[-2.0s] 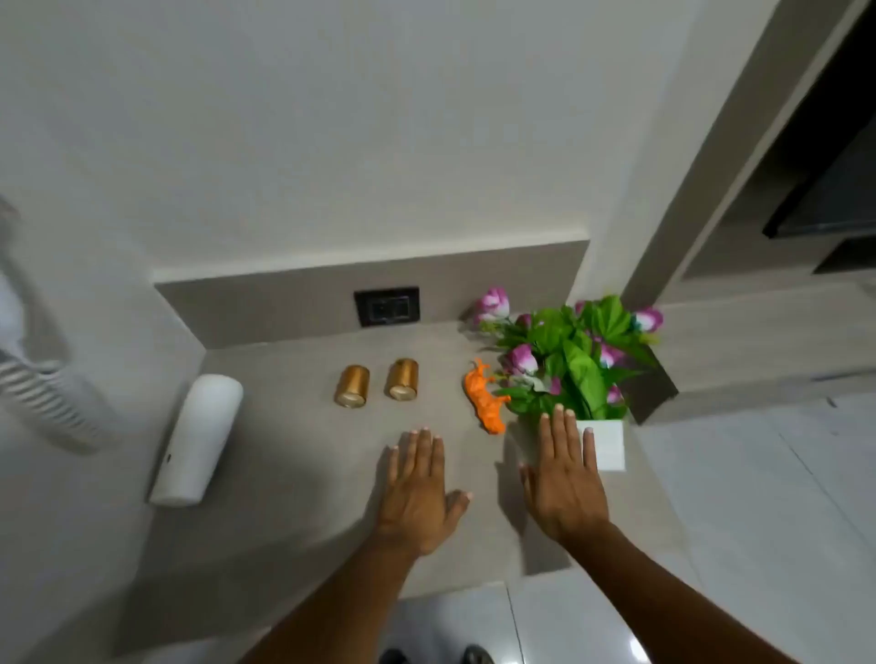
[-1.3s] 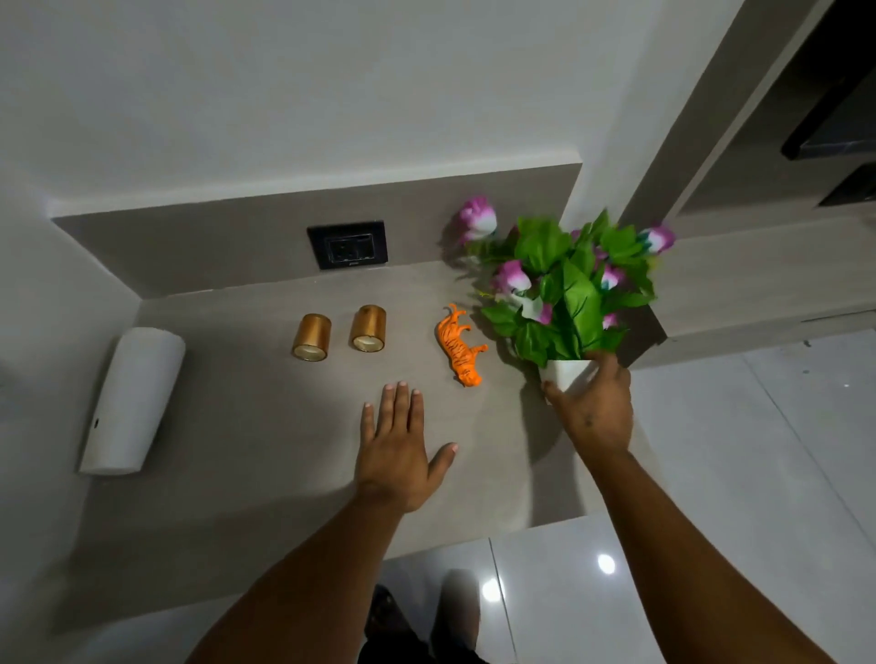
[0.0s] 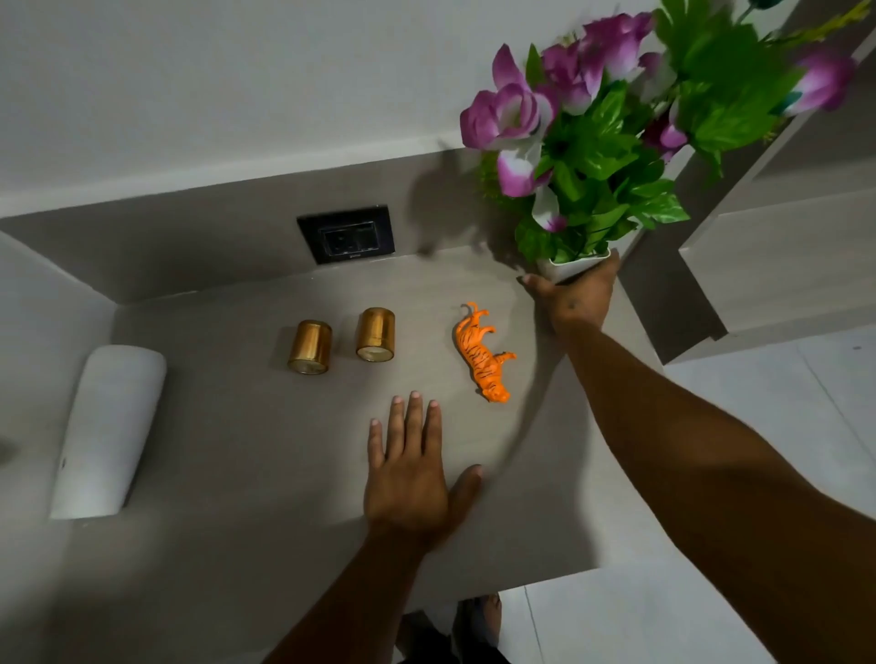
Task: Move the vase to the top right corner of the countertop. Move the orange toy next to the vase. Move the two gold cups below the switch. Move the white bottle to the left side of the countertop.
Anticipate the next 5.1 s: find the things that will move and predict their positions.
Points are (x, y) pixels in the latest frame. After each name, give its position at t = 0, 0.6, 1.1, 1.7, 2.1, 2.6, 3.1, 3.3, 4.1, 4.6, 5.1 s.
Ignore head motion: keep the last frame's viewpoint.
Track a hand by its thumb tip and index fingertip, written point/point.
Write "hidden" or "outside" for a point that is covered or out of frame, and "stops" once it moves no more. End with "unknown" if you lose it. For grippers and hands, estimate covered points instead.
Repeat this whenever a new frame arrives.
orange toy tiger: (480, 355) (475, 341) (498, 291) (491, 286) stops
gold candle cup: (311, 348) (311, 348) (311, 348) (311, 348) (311, 348) (316, 338) (308, 309) (309, 308) (291, 301) stops
gold candle cup: (376, 334) (376, 334) (376, 334) (376, 334) (376, 334) (366, 334) (396, 295) (398, 290) (396, 277) stops
white bottle: (109, 431) (109, 431) (109, 431) (109, 431) (109, 431) (109, 431) (109, 431) (109, 431) (109, 431) (109, 431) (104, 409)
left hand: (478, 462)/(431, 403) (478, 462)/(431, 402) (479, 463)/(431, 399) (479, 461)/(432, 400) (456, 446)/(392, 394) (336, 352)/(298, 330) (328, 320)/(306, 305) (331, 321)/(307, 302) (315, 362)/(292, 339) (267, 423)/(214, 385) (139, 462)/(62, 443)
right hand: (526, 270)/(591, 248) (466, 373)/(482, 332) (500, 290)/(508, 282) (485, 315)/(498, 268) (451, 350)/(470, 286) (351, 356)/(371, 310) (368, 311)/(400, 281) (375, 316)/(405, 284) (341, 398)/(350, 363) (318, 436)/(336, 383) (314, 438)/(332, 383)

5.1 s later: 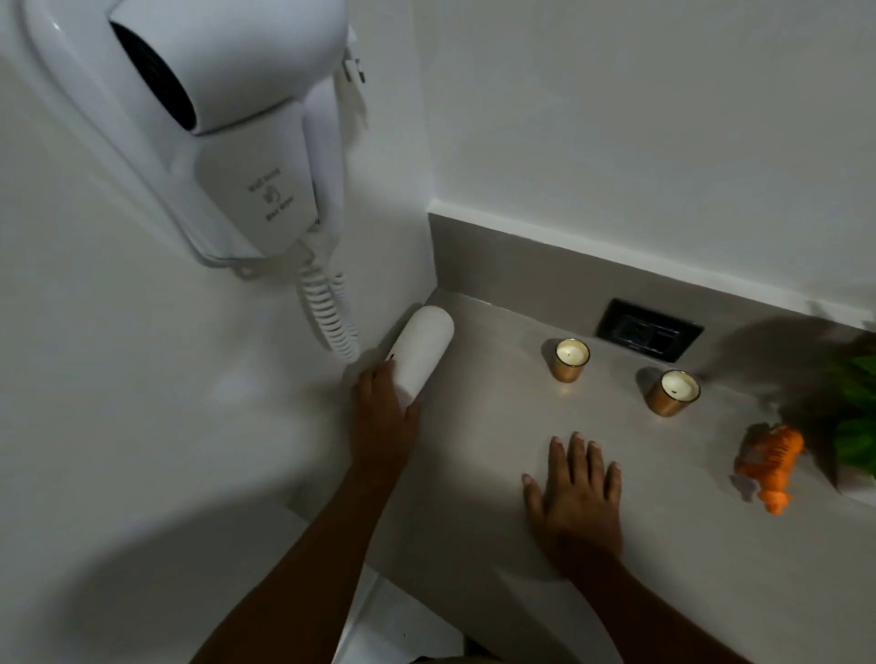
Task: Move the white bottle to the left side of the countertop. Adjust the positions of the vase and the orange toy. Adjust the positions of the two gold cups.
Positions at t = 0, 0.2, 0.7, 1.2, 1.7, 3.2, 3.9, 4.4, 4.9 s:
orange toy tiger: (773, 465) (773, 465) (773, 465) (773, 465) (773, 465) (780, 443) (779, 462) stops
white bottle: (415, 359) (439, 334) (441, 280) (436, 270) stops
left hand: (417, 407)/(390, 368) (452, 339)/(438, 300) (450, 296)/(428, 232) (501, 342)/(478, 272) (614, 510)/(595, 440) (620, 513)/(601, 442) (605, 445)/(552, 387) (574, 384)/(548, 361) (577, 380)/(545, 349)
right hand: (529, 474)/(559, 439) (529, 474)/(560, 438) (527, 474)/(556, 443) (548, 488)/(573, 453) (813, 513)/outside (754, 438)/(813, 417) (701, 413)/(762, 396) (647, 407)/(672, 404) (644, 402)/(679, 405)

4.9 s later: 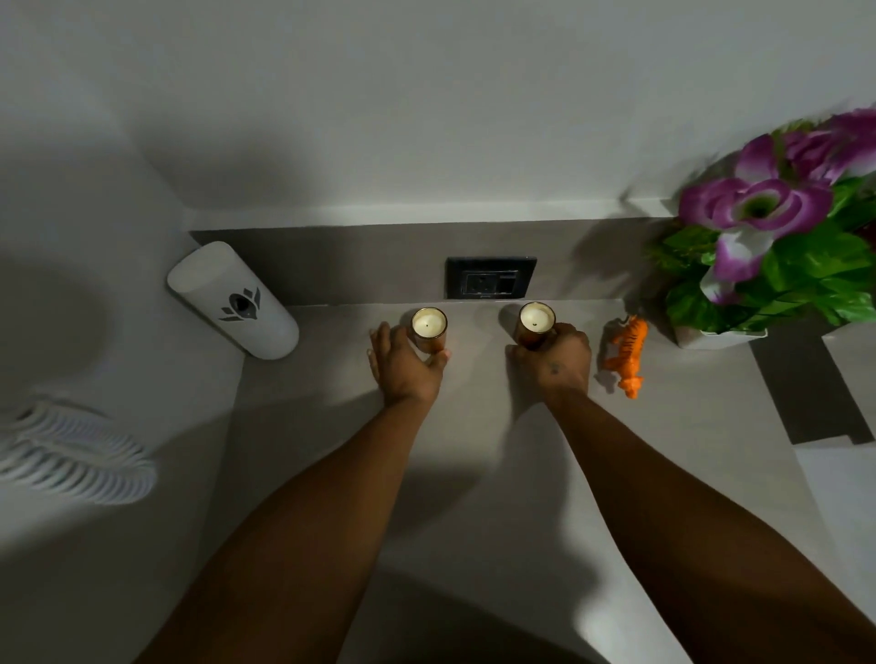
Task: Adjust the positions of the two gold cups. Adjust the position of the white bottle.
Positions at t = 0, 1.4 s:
left hand: (446, 350)/(404, 330) (253, 295)/(208, 249)
right hand: (512, 345)/(541, 334) (439, 485)/(471, 433)

